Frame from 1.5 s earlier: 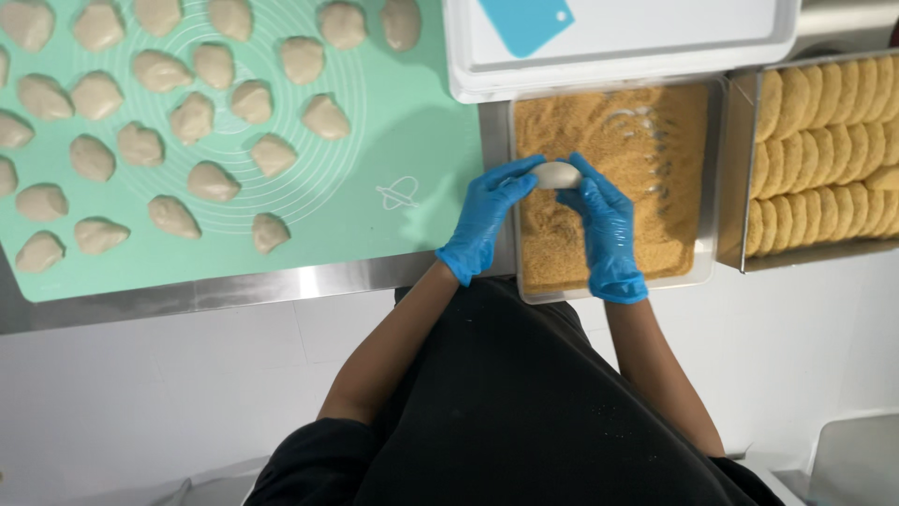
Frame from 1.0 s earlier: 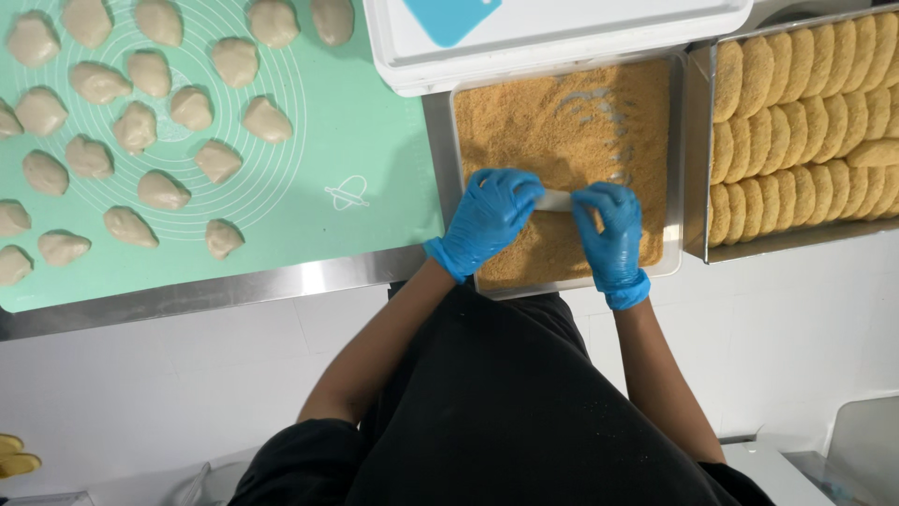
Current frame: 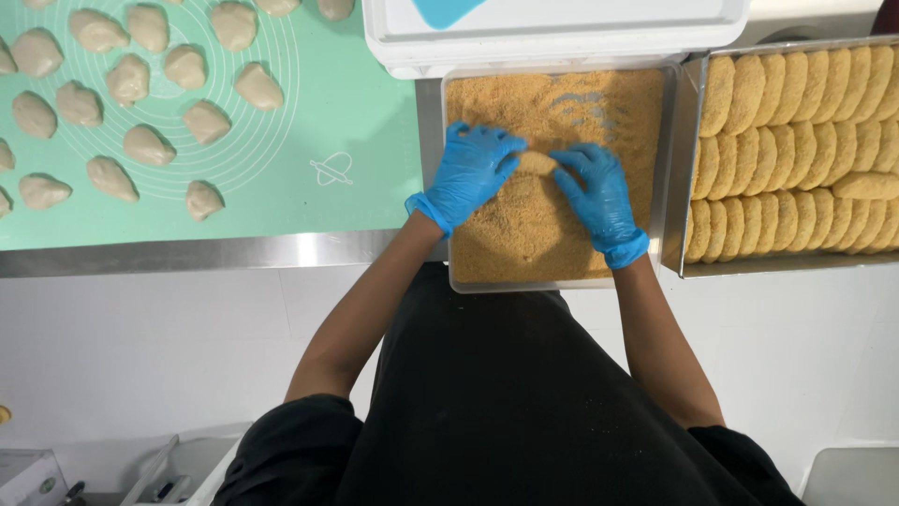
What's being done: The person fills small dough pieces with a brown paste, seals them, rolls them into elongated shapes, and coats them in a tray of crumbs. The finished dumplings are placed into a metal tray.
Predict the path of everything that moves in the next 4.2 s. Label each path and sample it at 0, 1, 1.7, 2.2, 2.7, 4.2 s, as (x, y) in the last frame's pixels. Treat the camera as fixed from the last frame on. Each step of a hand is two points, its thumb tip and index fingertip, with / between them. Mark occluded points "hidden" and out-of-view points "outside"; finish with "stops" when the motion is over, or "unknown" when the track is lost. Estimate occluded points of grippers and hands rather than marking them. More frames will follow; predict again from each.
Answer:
oblong filled dumpling: (535, 163) (540, 162) (509, 172) (519, 175) (686, 146) hidden
pale dough piece: (258, 87) (258, 87) (258, 87) (258, 87) (258, 87) (273, 105)
left hand: (518, 161)/(522, 146) (523, 184)/(520, 136) (516, 177)/(520, 158) (528, 180)/(529, 169) (676, 136)/(693, 118) (276, 109)/(267, 110)
right hand: (550, 175)/(552, 149) (560, 183)/(573, 144) (564, 173)/(565, 143) (586, 197)/(588, 172) (691, 176)/(700, 149) (539, 168)/(532, 137)

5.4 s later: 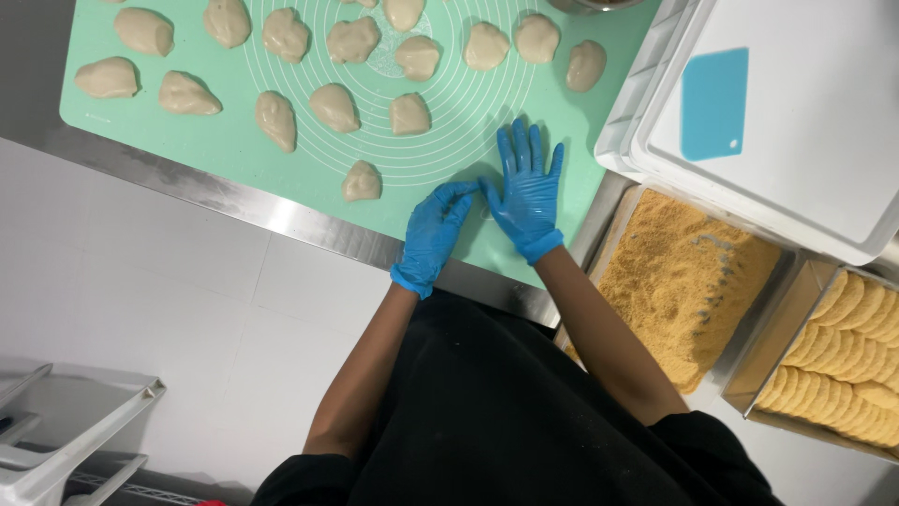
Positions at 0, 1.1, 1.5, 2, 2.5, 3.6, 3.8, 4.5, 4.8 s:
pale dough piece: hidden (513, 196) (453, 156) (471, 112) (480, 114) (485, 66) (496, 62) (466, 62) (452, 79)
yellow spatula: hidden outside outside outside outside (598, 12) (565, 48) outside outside
left hand: (469, 200)/(471, 185) (511, 189)/(525, 180) (459, 159)/(461, 146) (453, 108)/(468, 97) (459, 111)/(475, 97) (449, 67)/(476, 46) (455, 54)/(493, 35) (442, 57)/(460, 46) (425, 77)/(439, 58)
right hand: (484, 181)/(506, 130) (617, 86)/(621, 66) outside outside outside (619, 59)/(615, 31) (584, 90)/(583, 53) (658, 14)/(651, 2) outside

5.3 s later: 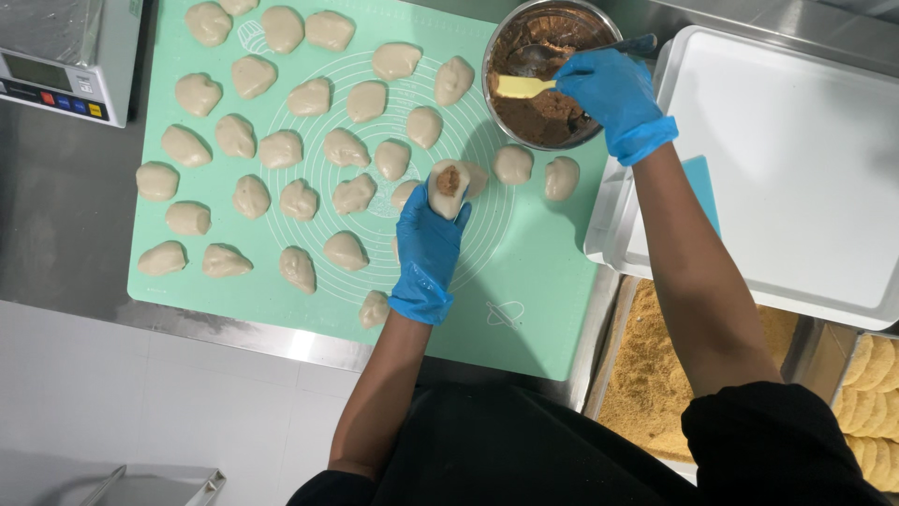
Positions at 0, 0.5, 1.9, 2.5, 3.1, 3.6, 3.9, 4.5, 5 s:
pale dough piece: (448, 188) (456, 179) (492, 227) (488, 200) (495, 238) (499, 286) (511, 311) (513, 302) (508, 295)
yellow spatula: (539, 86) (504, 168) (544, 99) (544, 99) (544, 99) (544, 99) hidden hidden hidden
left hand: (417, 193)/(437, 175) (416, 179)/(456, 156) (462, 221)/(487, 204) (470, 203)/(484, 175) (472, 229)/(489, 208) (475, 273)/(500, 265) (504, 323)/(501, 290) (498, 304)/(490, 295) (503, 307)/(510, 280)
right hand: (561, 82)/(560, 77) (531, 188)/(524, 167) (529, 210)/(513, 200) (506, 242)/(491, 205) (528, 259)/(530, 230) (505, 309)/(513, 284) (515, 314)/(516, 292) (528, 309)/(535, 308) (510, 317)/(521, 287)

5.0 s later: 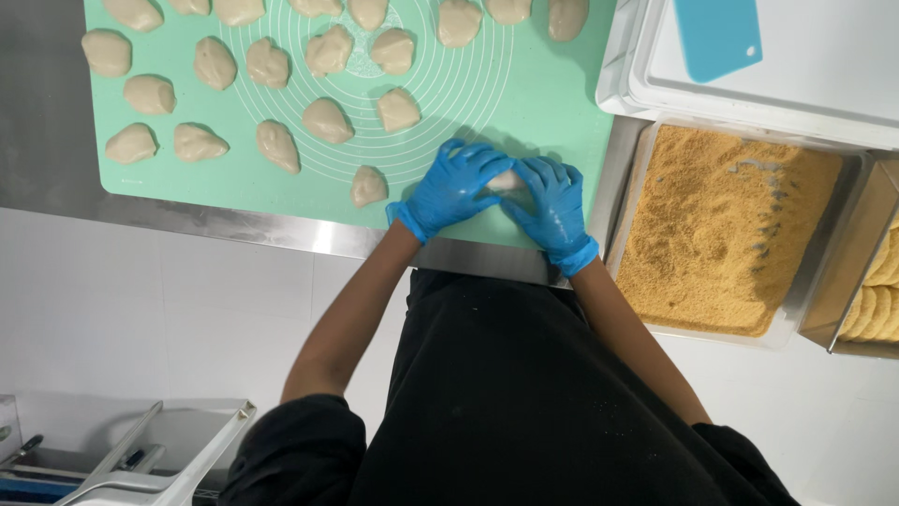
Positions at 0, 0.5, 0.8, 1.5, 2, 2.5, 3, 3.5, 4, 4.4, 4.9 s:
pale dough piece: (504, 179) (514, 152) (517, 141) (526, 118) (526, 161) (536, 175) (546, 188) (548, 211) (532, 183) (537, 182) (539, 197)
left hand: (500, 192)/(505, 160) (491, 162)/(501, 135) (494, 152)/(503, 125) (523, 119)/(531, 94) (525, 149)/(533, 135) (534, 164)/(541, 148) (546, 189)/(544, 175) (550, 208)/(552, 196) (525, 166)/(534, 139) (527, 171)/(547, 148) (524, 193)/(556, 178)
right hand: (508, 204)/(519, 167) (524, 168)/(529, 139) (530, 157)/(533, 127) (544, 128)/(545, 109) (549, 148)/(551, 135) (555, 169)/(559, 158) (563, 181)/(562, 180) (557, 201)/(574, 177) (519, 212)/(552, 167) (527, 202)/(538, 165) (544, 232)/(549, 178)

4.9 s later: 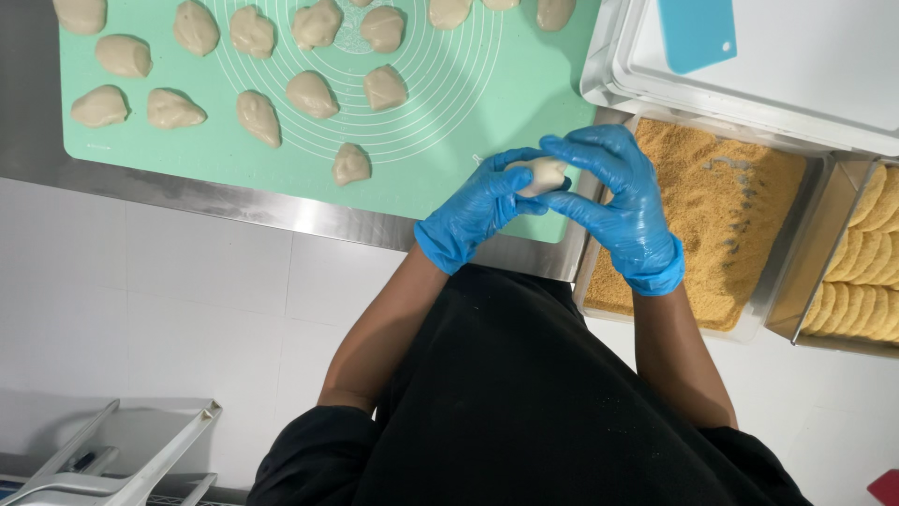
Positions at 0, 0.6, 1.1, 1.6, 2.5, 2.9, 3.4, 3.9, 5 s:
pale dough piece: (538, 176) (541, 180) (550, 184) (546, 204) (518, 163) (510, 150) hidden hidden (619, 201)
left hand: (523, 173)/(552, 162) (548, 186)/(560, 158) (556, 194)/(560, 160) (565, 216)/(574, 189) (521, 196)/(535, 135) (514, 189)/(524, 116) (530, 194)/(546, 125) (516, 191)/(543, 131) (607, 210)/(601, 174)
right hand: (543, 208)/(552, 152) (559, 189)/(562, 172) (583, 182)/(584, 173) (587, 184)/(587, 177) (604, 164)/(605, 140) (584, 164)/(596, 128) (554, 148)/(576, 95) (563, 153)/(575, 101) (637, 229)/(652, 191)

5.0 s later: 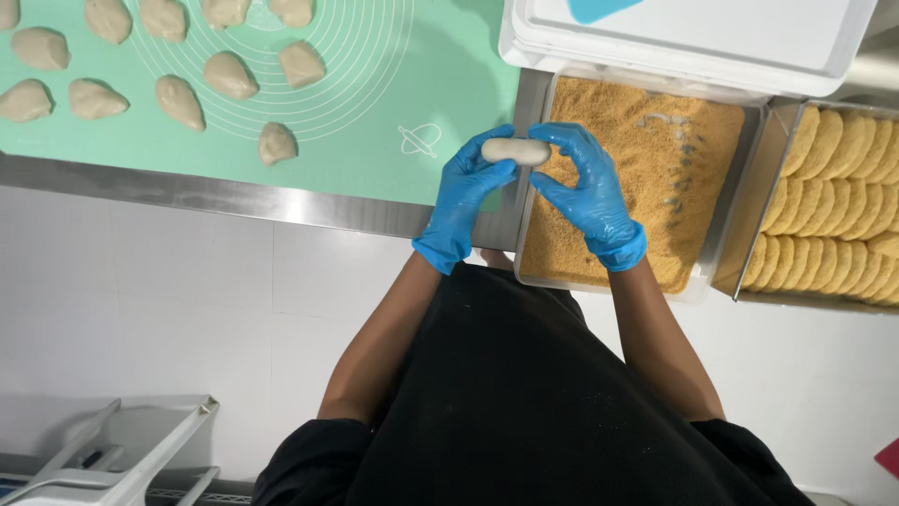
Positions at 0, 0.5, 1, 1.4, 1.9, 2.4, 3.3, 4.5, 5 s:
pale dough piece: (515, 152) (480, 133) (463, 124) (587, 127) (661, 213) (657, 169) (657, 170) (654, 169) (644, 188)
left hand: (511, 164)/(505, 130) (485, 146)/(478, 113) (458, 131)/(454, 99) (562, 124)/(579, 108) (644, 203)/(640, 191) (621, 161)/(646, 146) (638, 157)/(644, 143) (616, 185)/(616, 171) (660, 192)/(649, 181)
right hand: (530, 178)/(534, 134) (500, 130)/(501, 121) outside (602, 133)/(598, 101) (679, 216)/(690, 203) (672, 179)/(680, 168) (680, 175)/(682, 158) (647, 175)/(645, 155) (739, 196)/(732, 176)

